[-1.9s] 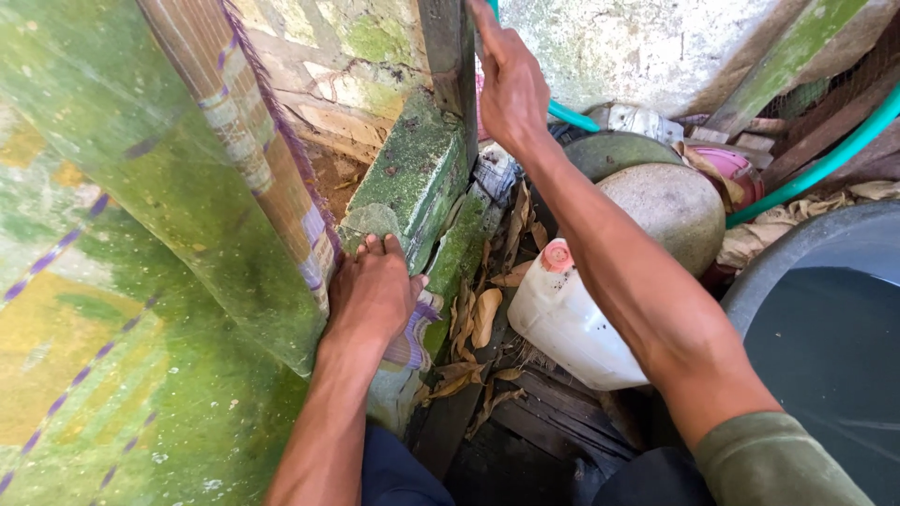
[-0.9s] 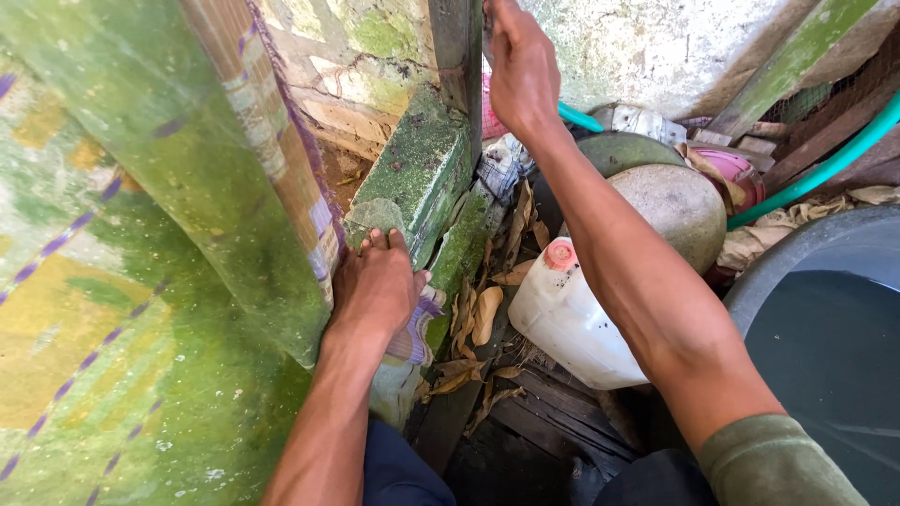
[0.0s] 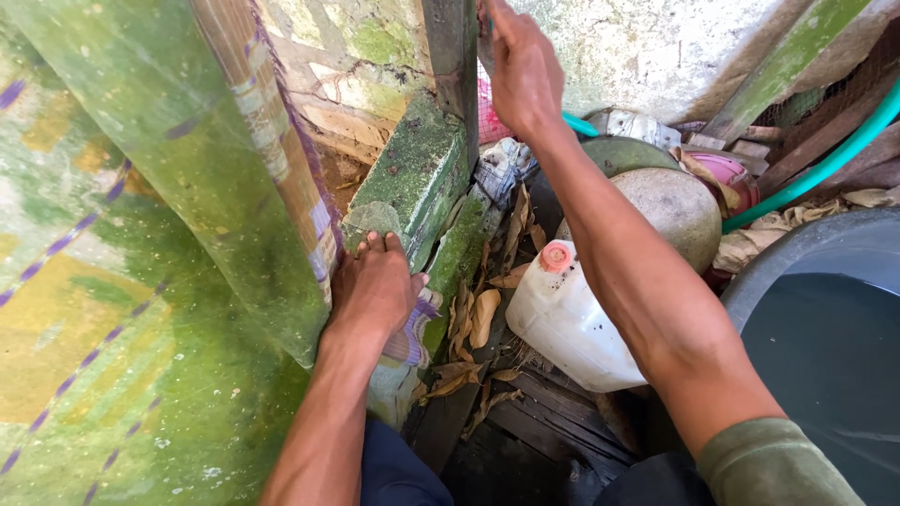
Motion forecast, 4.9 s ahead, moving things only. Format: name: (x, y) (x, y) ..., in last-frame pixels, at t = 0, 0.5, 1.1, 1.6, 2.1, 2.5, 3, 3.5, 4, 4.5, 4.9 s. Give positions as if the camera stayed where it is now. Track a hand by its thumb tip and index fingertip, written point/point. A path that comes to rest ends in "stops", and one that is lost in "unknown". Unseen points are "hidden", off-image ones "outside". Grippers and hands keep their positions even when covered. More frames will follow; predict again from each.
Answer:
wooden-handled metal scraper blade: (485, 48) (486, 37) (524, 36) (515, 32) (507, 28) (500, 24) (501, 64) (493, 34) (479, 26) (479, 37) (480, 29)
right hand: (504, 34)/outside (497, 58)/(489, 8) (493, 39)/(512, 32) outside/(486, 1) outside (489, 44)/(497, 45) (520, 95)/(522, 65) (508, 92)/(500, 30) (477, 78)/(477, 26) (473, 84)/(477, 24) (479, 77)/(478, 19)

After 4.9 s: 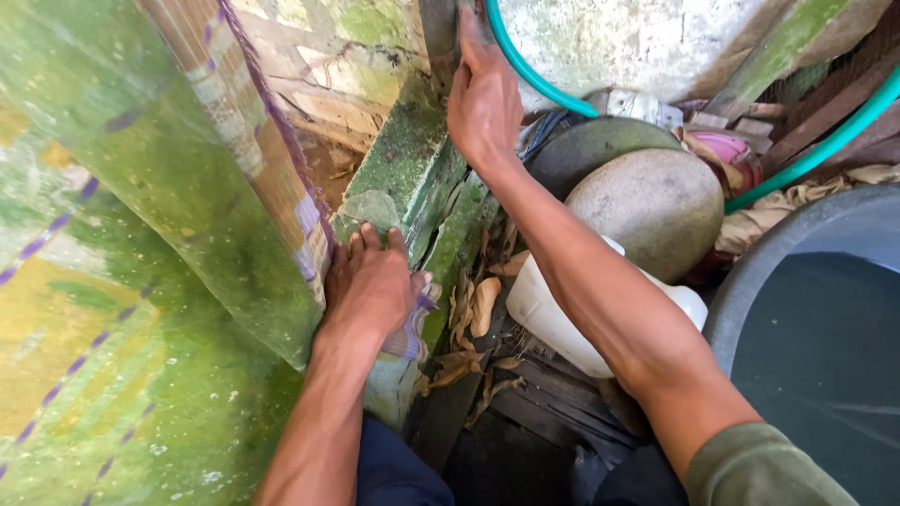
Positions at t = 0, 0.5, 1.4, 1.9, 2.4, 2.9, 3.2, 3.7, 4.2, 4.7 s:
wooden-handled metal scraper blade: (472, 17) hidden hidden hidden (474, 57) (469, 71) (460, 71) (452, 70) (445, 72) (456, 76)
mossy green woven mat with purple trim: (191, 222) (190, 226) (189, 231) (186, 236) (187, 241) (191, 246) (190, 252) (193, 257) (197, 263) (202, 260)
right hand: (472, 68)/(470, 6) (477, 44)/outside (484, 33)/(480, 20) (486, 42)/(479, 12) (486, 84)/(479, 34) (481, 117)/(451, 82) (472, 111)/(443, 69) (466, 111)/(435, 69) (455, 111)/(425, 70) (463, 98)/(442, 81)

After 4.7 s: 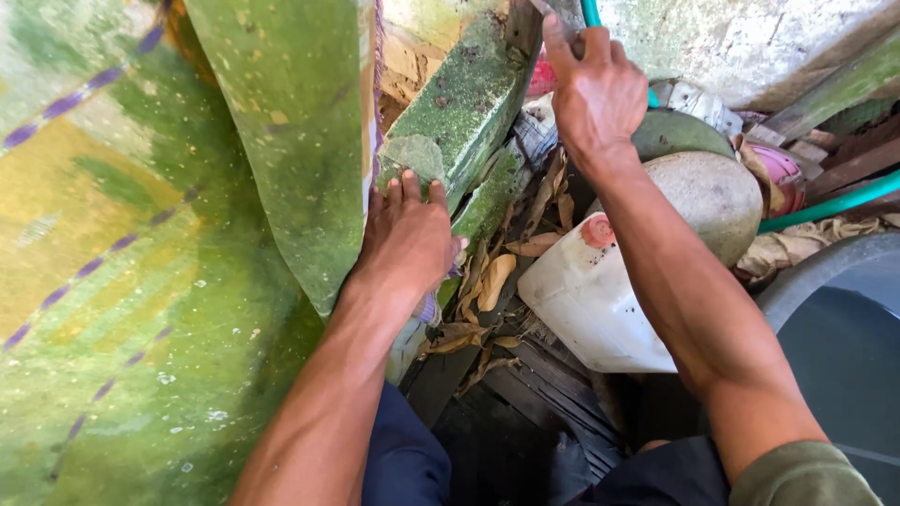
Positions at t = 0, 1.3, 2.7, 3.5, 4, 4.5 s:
wooden-handled metal scraper blade: (565, 20) hidden (532, 100) (507, 150) hidden hidden
mossy green woven mat with purple trim: (233, 152) (224, 145) (209, 181) (210, 188) (233, 180) (240, 177)
left hand: (459, 240)/(430, 181) (449, 239)/(428, 178) (372, 243)/(378, 236) (377, 244)/(370, 232) (420, 247)/(397, 230) (437, 245)/(408, 232)
right hand: (564, 48)/(547, 20) (524, 66)/(511, 65) (471, 133)/(458, 138) (535, 137)/(530, 143) (520, 173)/(518, 176) (521, 209)/(517, 197)

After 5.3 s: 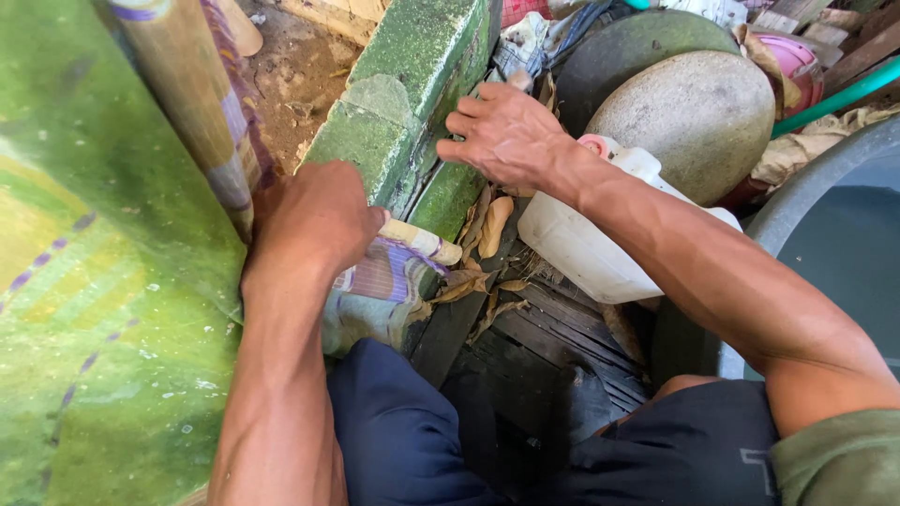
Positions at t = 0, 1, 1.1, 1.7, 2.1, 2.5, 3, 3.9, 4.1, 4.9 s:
wooden-handled metal scraper blade: (516, 83) (503, 84) (512, 77) (486, 92) (481, 90) (477, 96) (460, 98) (478, 88) (485, 92) (510, 97)
mossy green woven mat with purple trim: (135, 211) (137, 222) (132, 222) (125, 242) (131, 244) (138, 245) (135, 252) (142, 252) (142, 252) (172, 209)
left hand: (381, 220)/(350, 213) (374, 235)/(350, 228) (373, 238)/(348, 228) (367, 237)/(342, 231) (355, 246)/(343, 238) (355, 252)/(350, 245) (366, 257)/(357, 247) (375, 258)/(361, 250) (386, 260)/(365, 250) (438, 260)/(419, 229)
right hand: (475, 147)/(466, 145) (473, 141)/(458, 141) (476, 139)/(465, 141) (456, 155)/(446, 159) (451, 157)/(447, 161) (449, 156)/(441, 160) (443, 163)/(436, 165) (452, 155)/(445, 158) (457, 156)/(446, 157) (531, 107)/(526, 98)

